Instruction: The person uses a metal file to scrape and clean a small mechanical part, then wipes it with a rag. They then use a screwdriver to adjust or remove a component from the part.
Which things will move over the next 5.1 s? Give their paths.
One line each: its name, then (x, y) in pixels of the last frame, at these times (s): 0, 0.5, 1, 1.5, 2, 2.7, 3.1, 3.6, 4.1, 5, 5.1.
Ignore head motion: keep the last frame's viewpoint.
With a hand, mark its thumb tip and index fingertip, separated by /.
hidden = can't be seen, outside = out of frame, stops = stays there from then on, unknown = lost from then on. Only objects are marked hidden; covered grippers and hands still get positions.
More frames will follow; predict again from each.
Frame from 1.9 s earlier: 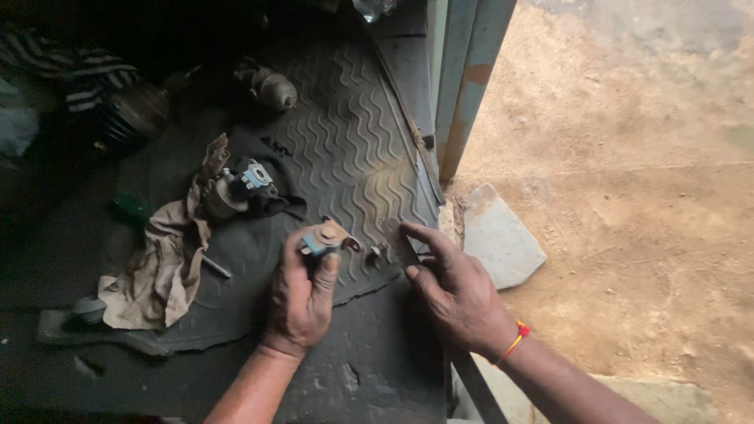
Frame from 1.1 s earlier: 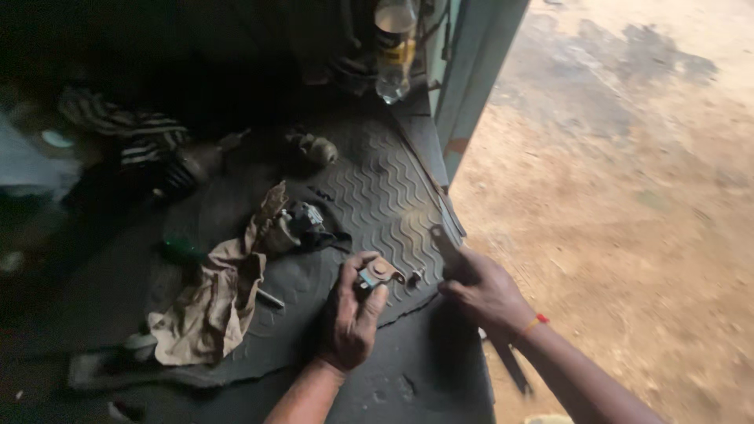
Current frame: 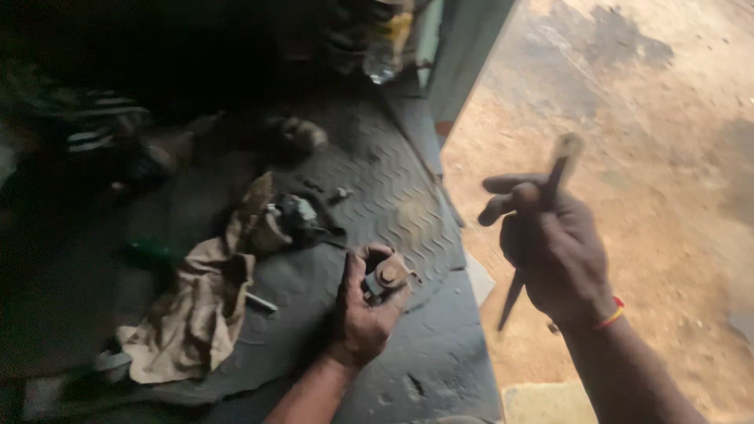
small metal part with copper bracket and blue tab: (388, 277) (393, 266) (435, 267) (430, 244) (429, 253) (436, 264) (432, 255) (432, 247) stops
flat dark hacksaw blade used as a file: (535, 231) (541, 289) (502, 307) (505, 301) (507, 305) (499, 307) (500, 316) (504, 332) (507, 322) (529, 344) (511, 315)
left hand: (407, 285)/(390, 257) (412, 285)/(400, 257) (447, 274)/(429, 249) (446, 254)/(426, 231) (446, 264)/(427, 239) (448, 277)/(434, 246) (455, 259)/(429, 241) (449, 249)/(433, 229) (455, 251)/(430, 229) stops
right hand: (521, 202)/(492, 190) (545, 259)/(519, 237) (478, 271)/(469, 221) (477, 260)/(465, 214) (467, 257)/(452, 220) (471, 266)/(458, 217) (469, 266)/(458, 207) (471, 286)/(457, 226) (475, 291)/(468, 230) (479, 291)/(473, 231) (475, 275)/(468, 217)

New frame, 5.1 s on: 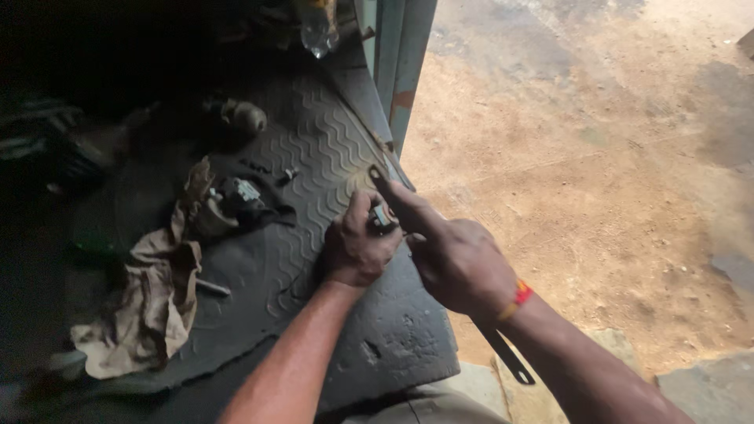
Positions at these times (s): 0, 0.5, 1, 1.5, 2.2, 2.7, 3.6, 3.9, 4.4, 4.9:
small metal part with copper bracket and blue tab: (381, 217) (385, 217) (390, 217) (391, 220) (386, 217) (382, 220) (373, 235) (362, 243) (347, 235) (362, 223)
flat dark hacksaw blade used as a file: (450, 274) (463, 288) (475, 301) (456, 290) (456, 270) (437, 261) (507, 304) (461, 255) (394, 247) (456, 246)
left hand: (402, 224)/(379, 201) (388, 220)/(378, 204) (398, 219)/(380, 203) (403, 220)/(384, 211) (399, 220)/(378, 206) (402, 222)/(381, 208) (392, 247)/(368, 221) (379, 262)/(368, 231) (379, 243)/(344, 224) (370, 251)/(350, 207)
right hand: (414, 240)/(398, 182) (409, 253)/(384, 194) (457, 279)/(430, 222) (434, 260)/(407, 205) (433, 253)/(427, 199) (414, 242)/(398, 189) (471, 255)/(462, 237) (460, 269)/(458, 232) (436, 283)/(413, 246) (463, 269)/(456, 242)

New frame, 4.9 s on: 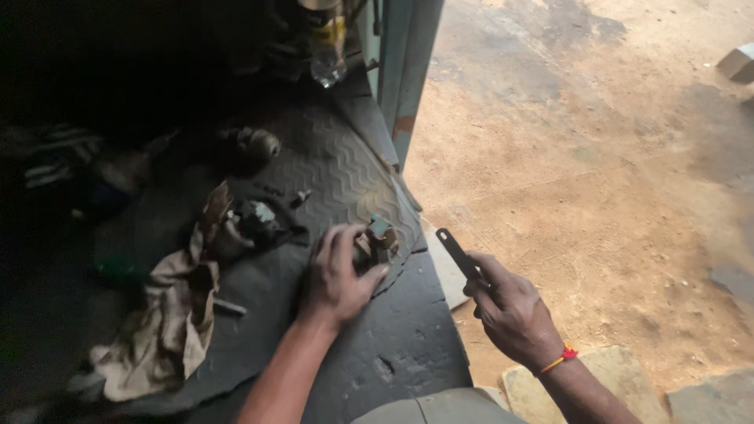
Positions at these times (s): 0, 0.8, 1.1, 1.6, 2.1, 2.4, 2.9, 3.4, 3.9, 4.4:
flat dark hacksaw blade used as a file: (464, 261) (446, 259) (443, 252) (431, 233) (414, 224) (411, 235) (398, 217) (412, 235) (405, 225) (409, 238)
left hand: (381, 268)/(362, 226) (376, 266)/(356, 237) (401, 276)/(373, 223) (373, 229)/(377, 238) (368, 220)/(372, 215) (373, 219)/(368, 228) (371, 222)/(368, 226) stops
right hand: (472, 284)/(464, 258) (460, 279)/(452, 246) (456, 273)/(446, 236) (449, 259)/(440, 224) (434, 251)/(423, 216) (429, 259)/(418, 223) (419, 254)/(409, 213) (428, 266)/(421, 224) (422, 263)/(418, 218) (410, 256)/(405, 222)

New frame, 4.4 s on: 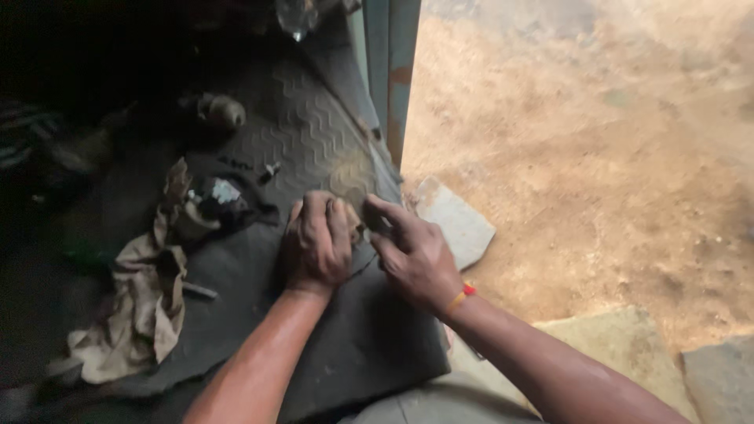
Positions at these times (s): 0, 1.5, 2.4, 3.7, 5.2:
small metal part with copper bracket and blue tab: (352, 225) (355, 231) (354, 236) (352, 215) (344, 203)
flat dark hacksaw blade used as a file: (373, 217) (376, 227) (364, 227) (437, 276) (434, 278)
left hand: (338, 204)/(335, 205) (341, 198)/(336, 215) (338, 208)/(337, 215) (351, 203)/(344, 193) (322, 175)/(330, 194)
right hand: (374, 236)/(370, 199) (404, 259)/(386, 225) (383, 254)/(369, 221) (431, 262)/(413, 236) (374, 238)/(357, 210)

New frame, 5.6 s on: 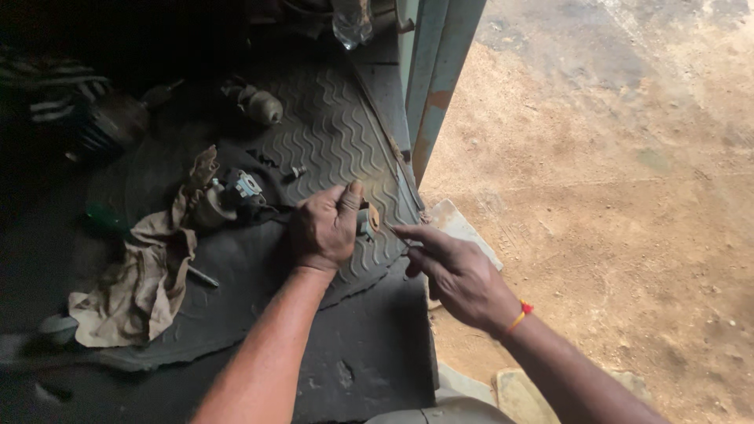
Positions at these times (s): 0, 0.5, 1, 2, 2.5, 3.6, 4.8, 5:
flat dark hacksaw blade used as a file: (395, 236) (396, 235) (479, 262) (462, 251) (476, 259) (467, 253) (457, 259) (454, 248)
left hand: (358, 184)/(354, 204) (358, 180)/(350, 199) (357, 180)/(349, 202) (351, 196)/(354, 182) (358, 184)/(348, 205) (359, 179)/(344, 203) stops
right hand: (413, 253)/(396, 228) (417, 252)/(400, 231) (405, 235)/(397, 212) (401, 232)/(390, 215) (406, 236)/(394, 221) (382, 210)/(379, 203) (382, 216)/(380, 212) (381, 210)/(383, 208)

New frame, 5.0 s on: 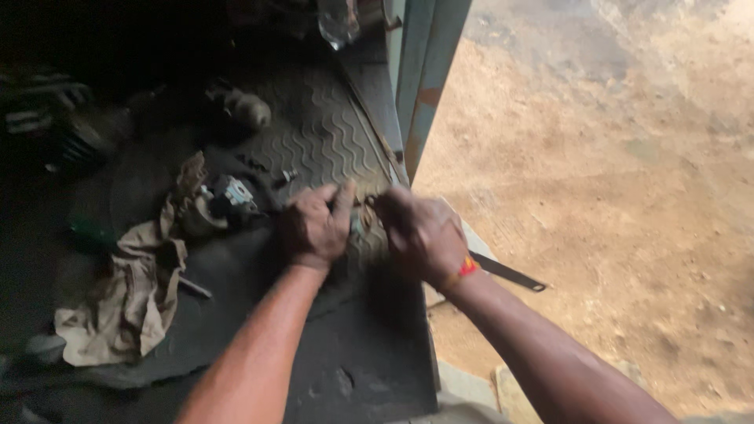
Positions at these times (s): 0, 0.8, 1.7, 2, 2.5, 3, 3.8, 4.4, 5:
flat dark hacksaw blade used as a file: (456, 245) (464, 245) (387, 206) (382, 207) (465, 259) (397, 200) (383, 212) (440, 300) (433, 308)
right hand: (381, 209)/(382, 207) (384, 220)/(388, 214) (382, 206)/(390, 199) (378, 210)/(390, 198) (380, 210)/(387, 197) (397, 210)/(400, 199) (385, 219)/(390, 209) (379, 224)/(384, 223) (377, 230)/(382, 228)

